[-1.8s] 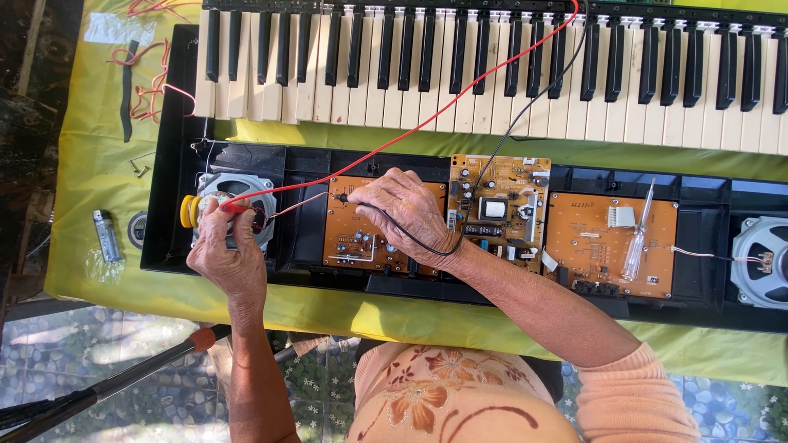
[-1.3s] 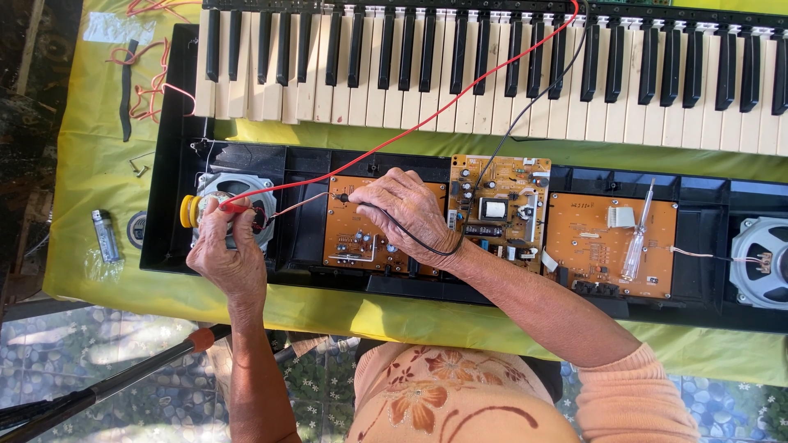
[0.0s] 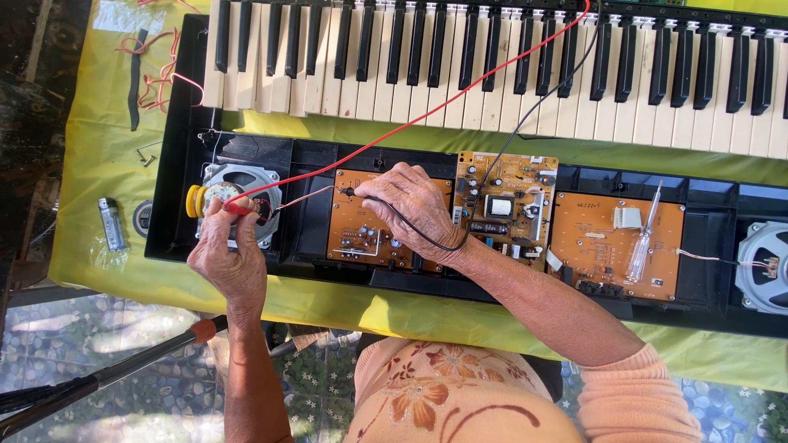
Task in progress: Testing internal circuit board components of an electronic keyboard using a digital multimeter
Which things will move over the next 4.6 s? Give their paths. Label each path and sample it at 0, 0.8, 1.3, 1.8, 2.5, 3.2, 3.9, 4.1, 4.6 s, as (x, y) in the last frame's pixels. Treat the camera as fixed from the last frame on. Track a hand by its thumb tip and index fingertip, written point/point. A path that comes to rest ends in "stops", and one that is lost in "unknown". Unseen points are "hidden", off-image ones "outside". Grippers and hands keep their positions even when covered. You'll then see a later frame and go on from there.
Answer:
left hand: (256, 207)/(248, 205) (259, 210)/(251, 208) (259, 209)/(252, 206) (253, 210)/(242, 208) (256, 194)/(247, 191) stops

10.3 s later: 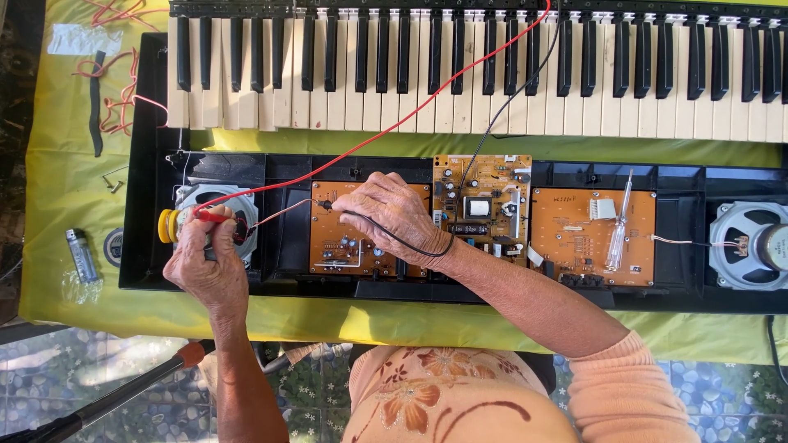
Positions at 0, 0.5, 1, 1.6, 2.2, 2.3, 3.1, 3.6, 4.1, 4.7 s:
red multimeter probe: (211, 217) (210, 217) (209, 216) (210, 215) (212, 216) (212, 216) (207, 218) (208, 230) stops
left hand: (232, 211)/(225, 208) (232, 212)/(224, 208) (232, 213)/(225, 208) (233, 212)/(225, 207) (232, 212)/(226, 206) (232, 212)/(226, 206) (230, 213)/(223, 207) (229, 227)/(219, 224) (234, 229)/(224, 229) (233, 227)/(225, 228)

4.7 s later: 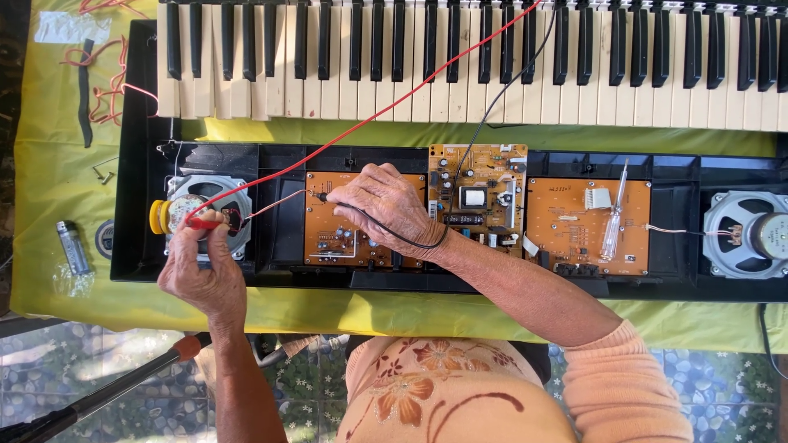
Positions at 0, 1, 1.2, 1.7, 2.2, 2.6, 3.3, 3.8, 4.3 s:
red multimeter probe: (202, 224) (289, 87) (357, 59) (396, 88) (325, 67) (355, 84) (388, 114) (388, 105) (375, 93)
black multimeter probe: (329, 198) (591, 89) (661, 60) (493, 122) (641, 33) (509, 114) (540, 121) (547, 120) (533, 122)
left hand: (223, 217)/(214, 218) (292, 82)/(286, 71) (379, 77)/(370, 68) (416, 107)/(414, 96) (348, 72)/(336, 67) (380, 86)/(373, 80) (414, 129)/(415, 117) (411, 121)/(406, 117) (401, 114)/(403, 103)
right hand: (330, 209)/(330, 198) outside (718, 74)/(682, 87) (500, 124)/(487, 115) (679, 47)/(675, 26) (521, 107)/(504, 104) (549, 100)/(537, 114) (557, 106)/(545, 116) (534, 113)/(526, 122)

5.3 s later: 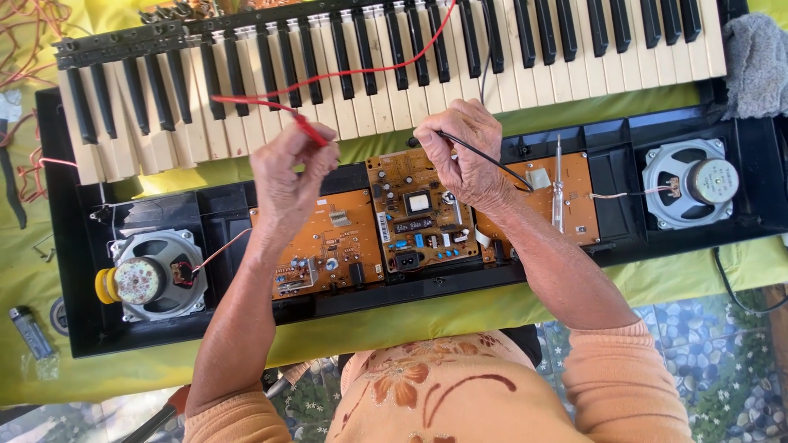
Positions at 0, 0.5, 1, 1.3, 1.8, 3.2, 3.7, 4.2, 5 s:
red multimeter probe: (313, 133) (374, 158) (385, 168) (385, 171) (233, 184) (143, 256) (144, 257) (139, 262) (141, 268)
black multimeter probe: (425, 137) (391, 161) (395, 169) (397, 170) (351, 178) (259, 227) stops
left hand: (333, 143)/(330, 134) (371, 172)/(369, 164) (382, 183)/(382, 168) (385, 184)/(381, 175) (263, 199)/(257, 186) (160, 252)/(152, 248) (165, 254)/(155, 246) (160, 260)/(153, 251) (163, 268)/(157, 260)
right hand: (421, 129)/(421, 134) (387, 160)/(378, 154) (372, 174)/(373, 157) (375, 176)/(375, 158) (359, 177)/(352, 175) (274, 231)/(262, 228) stops

